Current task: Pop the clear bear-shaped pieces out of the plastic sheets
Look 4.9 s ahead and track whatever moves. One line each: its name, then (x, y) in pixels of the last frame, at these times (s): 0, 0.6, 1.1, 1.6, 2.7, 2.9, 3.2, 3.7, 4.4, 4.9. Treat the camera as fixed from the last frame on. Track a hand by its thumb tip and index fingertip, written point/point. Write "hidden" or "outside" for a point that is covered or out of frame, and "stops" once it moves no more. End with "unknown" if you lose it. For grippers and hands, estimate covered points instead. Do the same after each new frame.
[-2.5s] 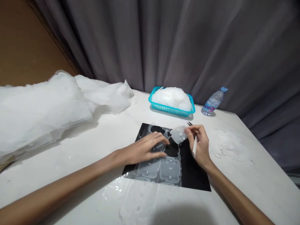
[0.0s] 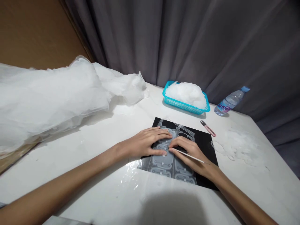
clear bear-shaped piece: (167, 138) (167, 138) (180, 121) (162, 145) (163, 143) (163, 143) (166, 146) (166, 142) (165, 144) (167, 147)
white stick tool: (187, 156) (184, 158) (200, 127) (200, 135) (179, 137) (179, 137) (177, 134) (193, 147) (186, 160) (190, 162)
left hand: (168, 156)/(175, 138) (165, 158)/(164, 155) (169, 159)/(164, 151) (168, 136)/(165, 140) (168, 132)/(163, 135) (171, 135)/(166, 136) (169, 148)/(171, 153) (170, 136)/(169, 139) (174, 141)/(170, 138) (174, 146)/(173, 147)
right hand: (172, 149)/(170, 151) (168, 149)/(164, 145) (187, 116)/(183, 118) (183, 123)/(171, 127) (171, 133)/(170, 137) (170, 136)/(168, 138) (173, 132)/(171, 134) (181, 134)/(178, 133) (174, 148)/(174, 146) (178, 148)/(177, 147)

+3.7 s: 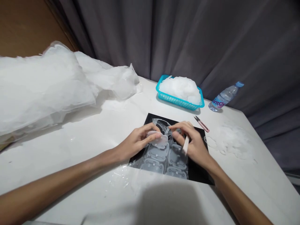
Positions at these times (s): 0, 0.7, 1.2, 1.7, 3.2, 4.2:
clear bear-shaped piece: (158, 140) (158, 142) (160, 145) (159, 144) (162, 146) (159, 143)
white stick tool: (186, 145) (178, 157) (182, 160) (180, 161) (181, 160) (175, 161)
left hand: (161, 134)/(161, 137) (166, 139)/(162, 136) (166, 145)/(165, 145) (164, 139)/(161, 140) (166, 143)/(162, 145) (165, 138)/(160, 141)
right hand: (173, 132)/(170, 130) (167, 146)/(167, 144) (170, 145)/(169, 145) (169, 147)/(169, 146) (172, 145)/(171, 146) (166, 149)/(168, 149)

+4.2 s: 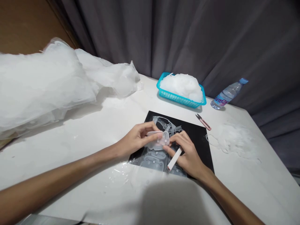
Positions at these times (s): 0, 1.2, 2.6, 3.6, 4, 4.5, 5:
left hand: (165, 135)/(160, 139) (165, 139)/(162, 139) (163, 142)/(163, 141) (162, 143)/(162, 142) (162, 142)/(163, 141) (163, 145)/(168, 142) (163, 144)/(163, 142)

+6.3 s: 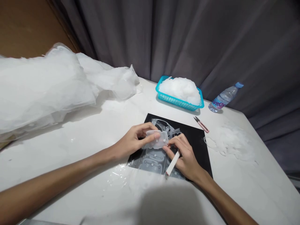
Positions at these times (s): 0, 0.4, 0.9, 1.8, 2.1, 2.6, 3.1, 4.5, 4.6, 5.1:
clear bear-shaped piece: (157, 139) (154, 145) (153, 147) (157, 149) (158, 148) (157, 147) (157, 146) (155, 142) stops
left hand: (162, 136)/(160, 137) (163, 144)/(163, 142) (163, 144)/(163, 140) (162, 141)/(161, 142) (163, 143)/(161, 143) (162, 141)/(159, 142) (162, 140)/(159, 141) (160, 141)/(157, 145) (160, 141)/(157, 145) (159, 137)/(157, 140)

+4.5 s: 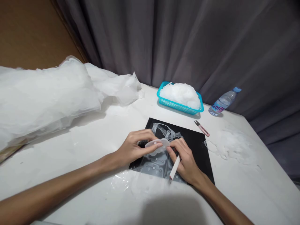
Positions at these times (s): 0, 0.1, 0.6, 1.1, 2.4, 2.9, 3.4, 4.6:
left hand: (161, 145)/(159, 148) (161, 144)/(158, 148) (161, 140)/(159, 143) (161, 140)/(158, 144) (161, 142)/(161, 145) (161, 144)/(165, 145) (162, 144)/(163, 145) (164, 147)/(161, 148)

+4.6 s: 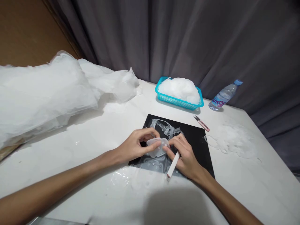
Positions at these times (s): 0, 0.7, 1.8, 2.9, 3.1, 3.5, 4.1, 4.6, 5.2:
clear bear-shaped piece: (157, 147) (159, 145) (164, 146) (165, 147) (165, 147) (166, 149) (163, 146) (157, 143) (159, 142)
white stick tool: (173, 164) (176, 161) (180, 157) (182, 157) (183, 158) (180, 158) (180, 159) (179, 158) (185, 155)
left hand: (163, 143)/(159, 144) (163, 139)/(157, 142) (164, 142)/(162, 144) (164, 142)/(162, 145) (164, 142)/(163, 145) (165, 143)/(164, 146) (164, 142)/(162, 143) (163, 138)/(161, 140) (162, 135)/(161, 139)
right hand: (165, 149)/(165, 150) (167, 145)/(167, 148) (169, 143)/(169, 145) (170, 142)/(169, 142) (171, 142)/(170, 143) (171, 141)/(170, 145) (168, 144)/(167, 141) (168, 145)/(166, 144) (173, 141)/(168, 143)

